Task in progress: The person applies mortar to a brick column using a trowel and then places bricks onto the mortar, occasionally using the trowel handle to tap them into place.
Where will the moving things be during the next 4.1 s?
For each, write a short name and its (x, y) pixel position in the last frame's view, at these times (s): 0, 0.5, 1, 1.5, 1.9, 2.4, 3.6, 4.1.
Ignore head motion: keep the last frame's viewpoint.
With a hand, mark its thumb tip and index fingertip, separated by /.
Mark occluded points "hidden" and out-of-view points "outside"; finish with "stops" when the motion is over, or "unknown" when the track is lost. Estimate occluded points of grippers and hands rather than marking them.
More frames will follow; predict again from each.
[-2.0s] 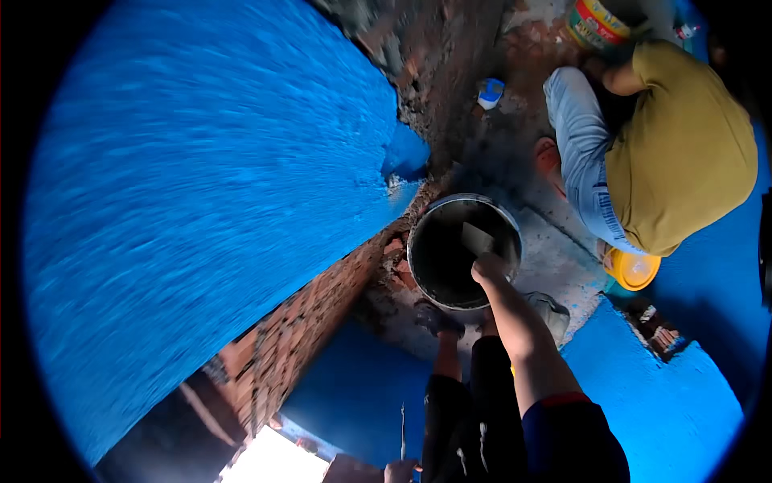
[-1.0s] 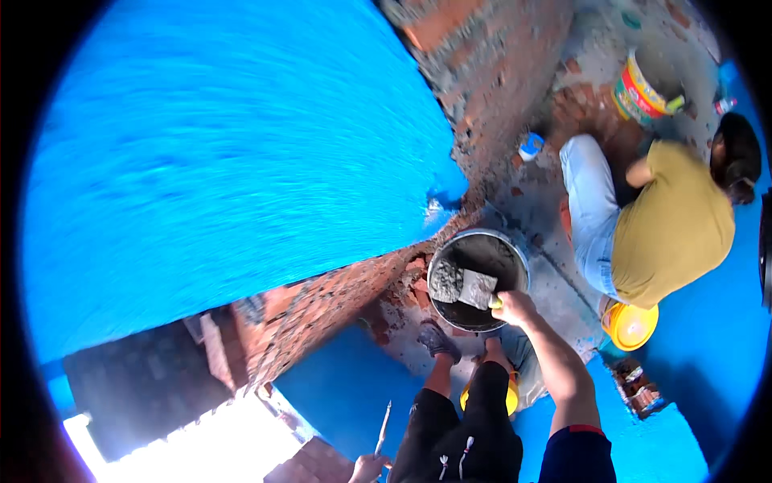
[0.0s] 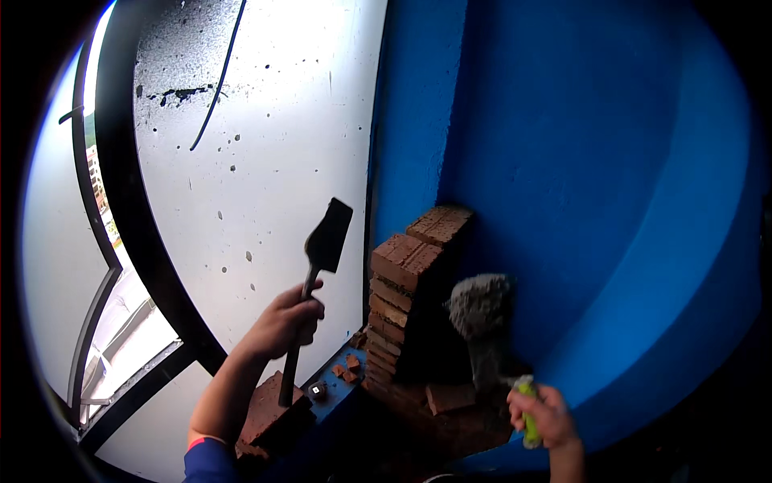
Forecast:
trowel with green handle: (490, 350) (469, 235) (467, 225) (461, 226) (478, 221) (445, 295) (482, 148) (421, 164)
metal brick cleaver: (310, 284) (363, 258) (364, 260) (353, 264) (351, 265) (341, 261) (352, 257) (341, 275)
left hand: (317, 305)/(324, 288) (369, 267)/(375, 261) (370, 268)/(383, 257) (352, 273)/(368, 254) (345, 276)/(364, 257) (336, 272)/(356, 256) (352, 264)/(372, 247) (343, 282)/(346, 266)
right hand: (516, 392)/(514, 403) (483, 275)/(498, 280) (485, 279)/(497, 269) (490, 283)/(495, 261) (486, 280)/(496, 268) (419, 331)/(421, 333) (480, 199)/(489, 197) (462, 147)/(447, 142)

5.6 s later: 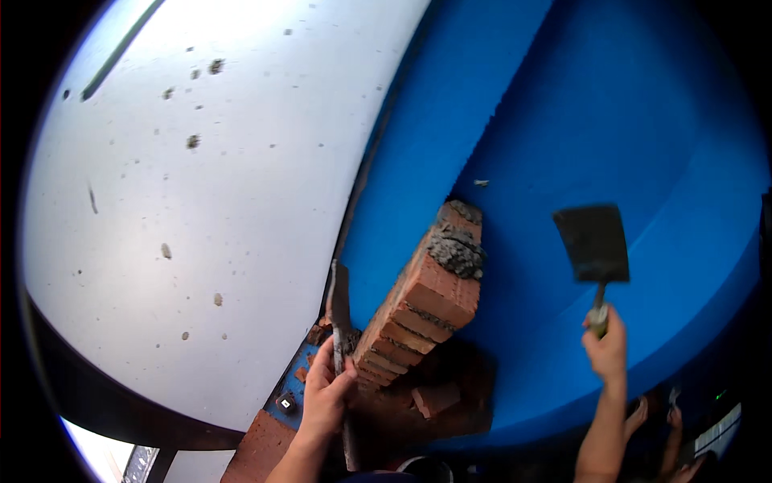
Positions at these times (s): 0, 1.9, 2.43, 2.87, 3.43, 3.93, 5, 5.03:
trowel with green handle: (596, 257) (404, 481) outside (483, 477) (532, 252) (489, 236) (504, 239) (505, 240)
metal brick cleaver: (340, 353) outside outside outside (336, 444) (337, 434) (344, 429) (344, 429)
left hand: (354, 371)/(341, 336) outside outside outside (335, 464)/(334, 451) (338, 456)/(338, 444) (343, 447)/(345, 435) (343, 447)/(346, 435)
right hand: (590, 334)/(590, 323) outside outside outside (546, 265)/(532, 279) (500, 222)/(497, 231) (509, 231)/(496, 234) (512, 234)/(500, 238)

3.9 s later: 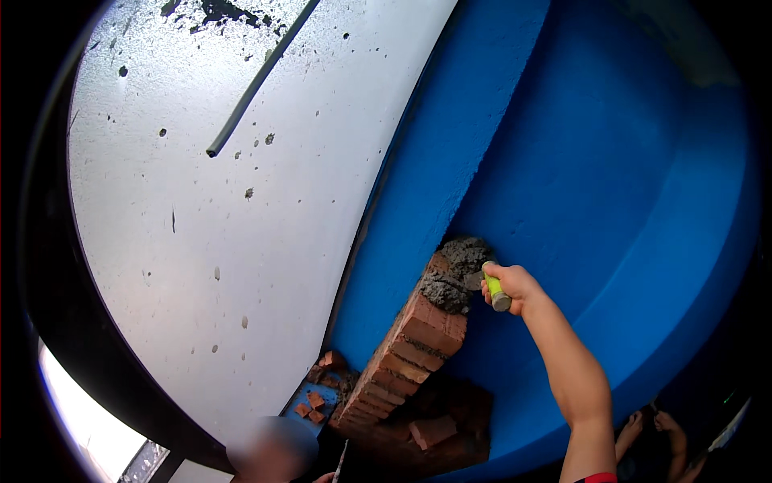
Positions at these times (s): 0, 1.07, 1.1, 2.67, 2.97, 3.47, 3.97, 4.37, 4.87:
trowel with green handle: (478, 275) (487, 276) (488, 277) (495, 244) (499, 228) (493, 259) (500, 269) (494, 302) (531, 273)
metal brick cleaver: (339, 464) (346, 459) (346, 459) (303, 455) (298, 458) (311, 450) (347, 352) (382, 319) (404, 329)
left hand: outside/(339, 473) (345, 476)/(347, 464) (345, 476)/(347, 464) (313, 480)/(308, 467) outside/(304, 473) (319, 473)/(313, 458) (355, 360)/(354, 345) (391, 316)/(393, 308) (408, 340)/(409, 322)
right hand: (486, 263)/(485, 271) (491, 269)/(481, 272) (494, 271)/(484, 275) (523, 273)/(519, 259) (522, 260)/(522, 248) (529, 293)/(526, 282) (536, 313)/(536, 297) (537, 349)/(538, 331) (574, 325)/(573, 302)

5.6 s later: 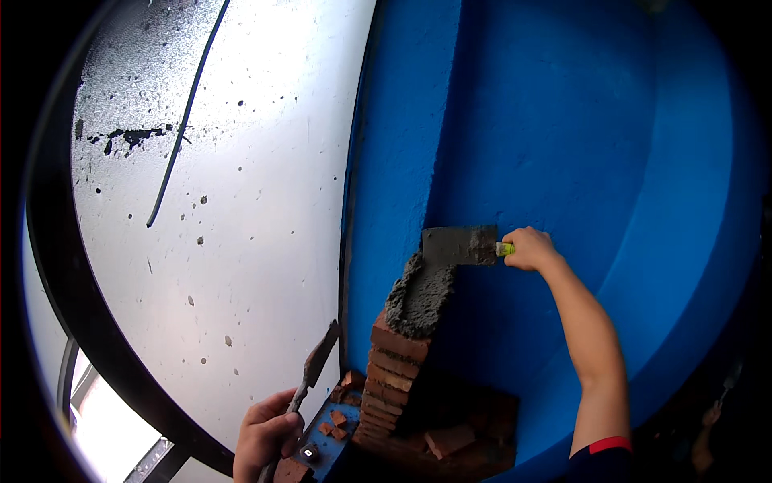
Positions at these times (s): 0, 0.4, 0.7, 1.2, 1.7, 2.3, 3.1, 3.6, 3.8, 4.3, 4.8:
trowel with green handle: (470, 246) (472, 231) (478, 234) (485, 287) (467, 295) (467, 324) (457, 373) (456, 303) (475, 280) (465, 324) (438, 241)
metal brick cleaver: (302, 390) (296, 416) (298, 416) (300, 418) (291, 430) (295, 438) (317, 442) (311, 449) (310, 450) (317, 456) (319, 457)
left hand: (295, 416)/(301, 393) (291, 435)/(298, 414) (293, 436)/(301, 415) (293, 439)/(300, 419) (282, 449)/(288, 432) (289, 456)/(295, 436) (314, 457)/(320, 438) (309, 465)/(315, 446) (310, 466)/(314, 448) (319, 467)/(324, 448) (321, 474)/(324, 457)
right hand: (511, 263)/(505, 250) (506, 253)/(500, 243) (509, 260)/(506, 249) (472, 330)/(484, 319) (454, 332)/(463, 322) (463, 359)/(464, 356) (468, 415)/(466, 411) (489, 363)/(494, 344) (504, 347)/(510, 329) (514, 313)/(519, 318) (477, 221)/(475, 207)

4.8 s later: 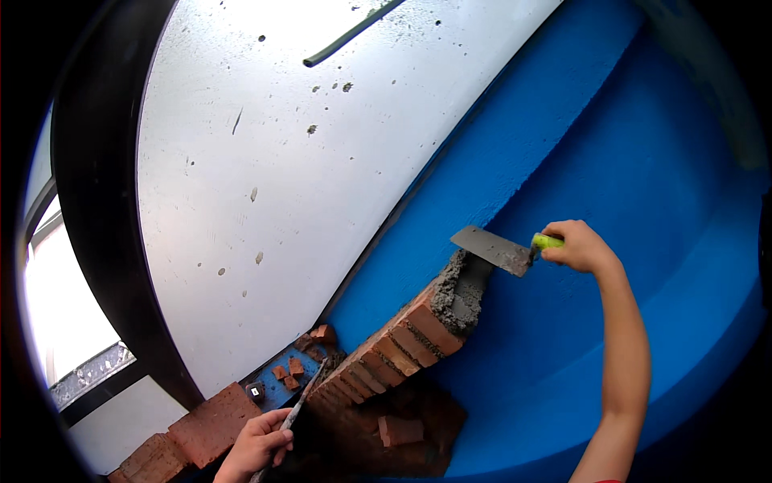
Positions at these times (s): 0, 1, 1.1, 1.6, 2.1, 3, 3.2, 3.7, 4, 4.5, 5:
trowel with green handle: (503, 252) (494, 288) (493, 274) (444, 225) (449, 276) (482, 248) (510, 228) (501, 258) (518, 270) (504, 268) (493, 306)
metal brick cleaver: (293, 414) (306, 408) (306, 408) (310, 409) (301, 405) (296, 399) (296, 397) (303, 404) (306, 416) (309, 431) (325, 449)
left hand: (291, 434)/(296, 415) (300, 430)/(309, 412) (302, 429)/(311, 411) (304, 428)/(313, 412) (293, 428)/(303, 410) (287, 427)/(295, 408) (286, 427)/(295, 407) (292, 432)/(301, 409) (296, 448)/(303, 425) (300, 464)/(303, 441) (320, 472)/(325, 449)
right hand: (546, 253)/(548, 240) (540, 261)/(530, 241) (537, 250)/(531, 230) (500, 199)/(478, 198) (459, 224)/(450, 225) (485, 203)/(485, 199) (512, 179)/(512, 173) (558, 253)/(537, 233) (572, 272)/(554, 253) (552, 278)/(540, 258) (559, 319)/(552, 308)

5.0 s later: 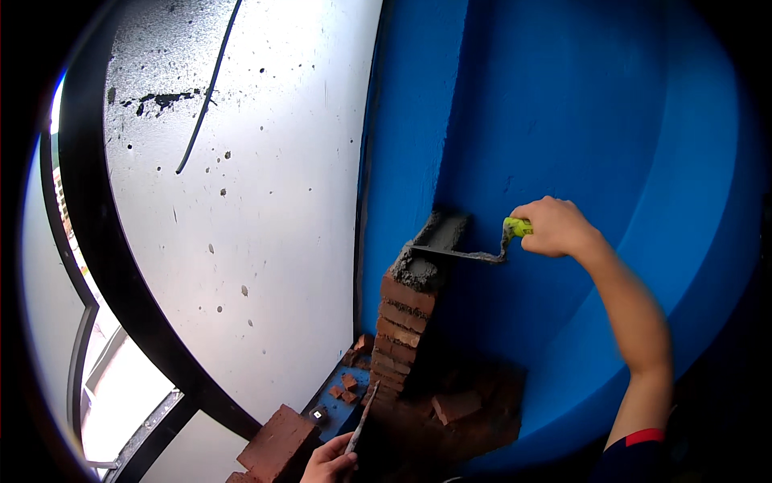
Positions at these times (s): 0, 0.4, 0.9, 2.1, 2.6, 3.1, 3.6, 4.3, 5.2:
trowel with green handle: (473, 254) (490, 275) (492, 258) (466, 331) (496, 404) (513, 394) stops
metal brick cleaver: (357, 435) (368, 444) (364, 446) (347, 443) (332, 450) (368, 453) (412, 442) (448, 475) outside
red brick: (276, 442) (276, 442) (276, 442) (276, 442) (276, 442) (276, 442) (276, 442) (281, 428) (286, 414)
left hand: (356, 456)/(359, 435) (370, 462)/(370, 443) (366, 462)/(367, 440) (345, 463)/(345, 444) (330, 472)/(332, 453) (371, 448)/(378, 446) (399, 431)/(396, 425) (284, 464)/(258, 420) (287, 444)/(260, 401)
right hand: (536, 238)/(526, 230) (565, 262)/(542, 241) (565, 260)/(550, 235) (499, 343)/(475, 360) (488, 418)/(485, 430) (503, 420)/(511, 416) (416, 456)/(416, 466) (447, 470)/(449, 476) outside

